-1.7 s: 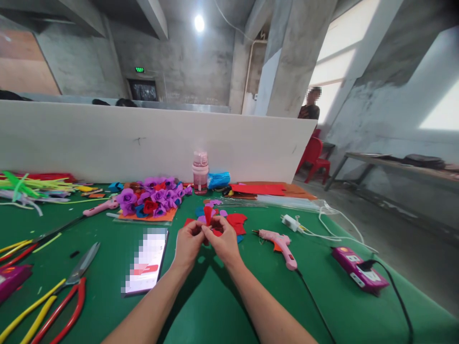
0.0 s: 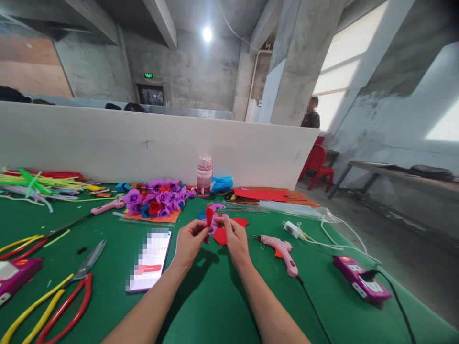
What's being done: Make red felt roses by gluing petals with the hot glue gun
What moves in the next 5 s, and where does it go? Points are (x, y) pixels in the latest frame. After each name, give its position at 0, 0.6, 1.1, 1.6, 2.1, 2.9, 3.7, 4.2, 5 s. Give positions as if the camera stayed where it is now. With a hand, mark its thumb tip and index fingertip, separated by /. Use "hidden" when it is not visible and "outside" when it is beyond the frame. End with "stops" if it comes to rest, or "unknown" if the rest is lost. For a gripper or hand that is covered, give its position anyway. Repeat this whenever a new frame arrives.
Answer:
red felt rosebud on wire stem: (209, 216) (211, 225) (204, 216) (205, 216) (206, 216) (210, 215) (206, 206) (192, 242) (208, 264)
left hand: (213, 228)/(210, 229) (210, 230)/(212, 227) (210, 225)/(207, 226) (213, 228)/(209, 228) (214, 229)/(209, 229) (215, 229)/(212, 231) (214, 221)/(207, 223) (204, 263)/(199, 265) (212, 285)/(210, 283)
right hand: (224, 219)/(214, 219) (211, 230)/(210, 226) (219, 223)/(215, 224) (220, 222)/(218, 225) (224, 220)/(224, 233) (215, 225)/(211, 223) (222, 219)/(219, 224) (221, 226)/(213, 231) (208, 286)/(208, 276)

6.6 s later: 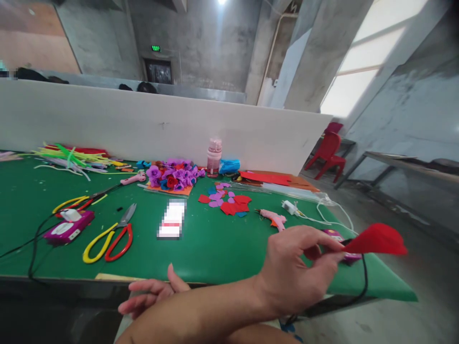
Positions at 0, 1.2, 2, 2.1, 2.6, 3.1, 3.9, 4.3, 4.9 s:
red felt rosebud on wire stem: (374, 242) (205, 212) (184, 206) (189, 208) (206, 220) stops
left hand: (348, 256)/(352, 256) (213, 225)/(208, 226) (194, 220)/(189, 221) (199, 222)/(194, 224) (214, 234)/(210, 235) (214, 236)/(209, 236) unknown
right hand: (172, 266)/(130, 288) (230, 223)/(224, 219) (244, 227)/(240, 222) (242, 227)/(240, 223) (242, 226)/(238, 229) (244, 224)/(245, 237) (240, 228)/(235, 225) (239, 229)/(238, 227) (248, 225)/(249, 237)

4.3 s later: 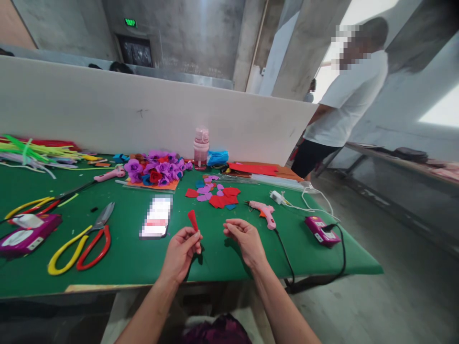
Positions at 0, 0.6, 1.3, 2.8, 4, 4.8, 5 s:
red felt rosebud on wire stem: (192, 220) (193, 220) (199, 218) (201, 180) (205, 182) (213, 180) (215, 179)
left hand: (200, 234)/(196, 235) (201, 234)/(197, 235) (204, 233)/(201, 234) (206, 189)/(204, 193) (209, 193)/(207, 196) (209, 193)/(208, 191) (207, 192)/(206, 195)
right hand: (228, 224)/(226, 222) (236, 220)/(238, 231) (228, 236)/(224, 212) (207, 190)/(205, 186) (208, 190)/(207, 191) (212, 189)/(212, 188) (214, 188)/(213, 189)

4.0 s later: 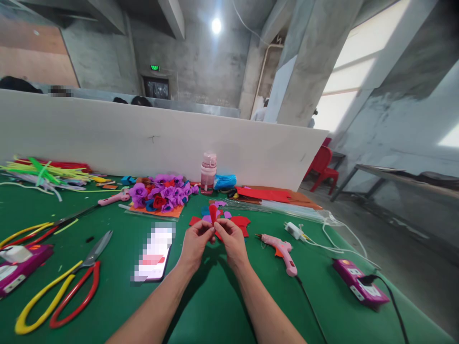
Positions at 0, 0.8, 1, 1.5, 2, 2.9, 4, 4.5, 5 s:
red felt rosebud on wire stem: (213, 214) (222, 211) (224, 211) (221, 213) (239, 207) (235, 209) (225, 212) (215, 223) (214, 218)
left hand: (217, 227)/(214, 230) (217, 227)/(215, 224) (215, 226)/(213, 228) (215, 225)/(218, 233) (227, 239)/(225, 244) (217, 234)/(214, 226) (218, 233)/(219, 226) (220, 234)/(216, 231) (219, 232)/(214, 234)
right hand: (216, 224)/(215, 224) (220, 222)/(221, 220) (222, 221)/(221, 221) (219, 224)/(217, 223) (236, 216)/(236, 215) (234, 217)/(232, 217) (223, 223)/(224, 220) (215, 231)/(216, 228) (214, 231)/(214, 227)

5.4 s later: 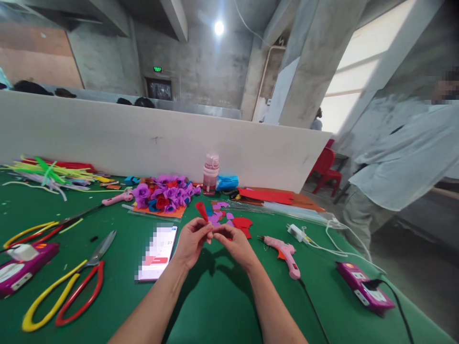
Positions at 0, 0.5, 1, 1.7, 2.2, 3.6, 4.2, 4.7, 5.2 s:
red felt rosebud on wire stem: (202, 211) (202, 210) (205, 209) (207, 212) (212, 210) (205, 216) hidden hidden hidden
red felt petal: hidden hidden hidden (233, 229) (225, 225) (221, 240) (220, 271) stops
pink hot glue gun: (284, 249) (284, 249) (284, 249) (284, 249) (284, 249) (284, 251) (290, 254) (270, 275) (252, 278)
left hand: (214, 226)/(208, 228) (212, 224)/(209, 225) (213, 225)/(209, 225) (215, 226)/(210, 229) (214, 224)/(211, 226) (221, 236)/(213, 234) (224, 265)/(222, 264) (220, 263)/(217, 265) (219, 266)/(218, 267)
right hand: (215, 233)/(212, 233) (211, 237)/(211, 239) (265, 238)/(263, 238) (238, 229)/(238, 231) (228, 227)/(230, 230) (286, 259)/(291, 263) (295, 273)/(293, 261) (275, 287)/(267, 281) (256, 292)/(256, 291)

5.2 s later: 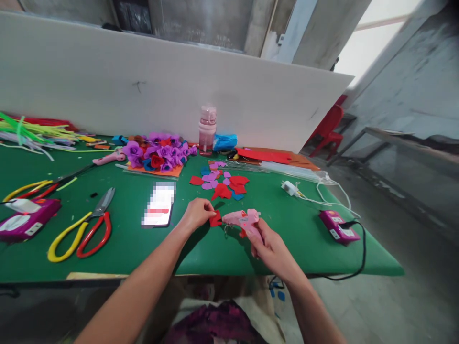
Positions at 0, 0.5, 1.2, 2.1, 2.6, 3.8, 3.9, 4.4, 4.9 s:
pink hot glue gun: (245, 221) (240, 219) (236, 219) (235, 218) (235, 218) (241, 217) (241, 217) (236, 219) (240, 217)
right hand: (248, 231)/(247, 231) (243, 231)/(239, 226) (241, 231)/(239, 228) (240, 230)/(237, 226) (240, 229)/(237, 227) (247, 227)/(244, 226) (245, 228)/(243, 227) (240, 229)/(238, 226) (244, 227)/(244, 229)

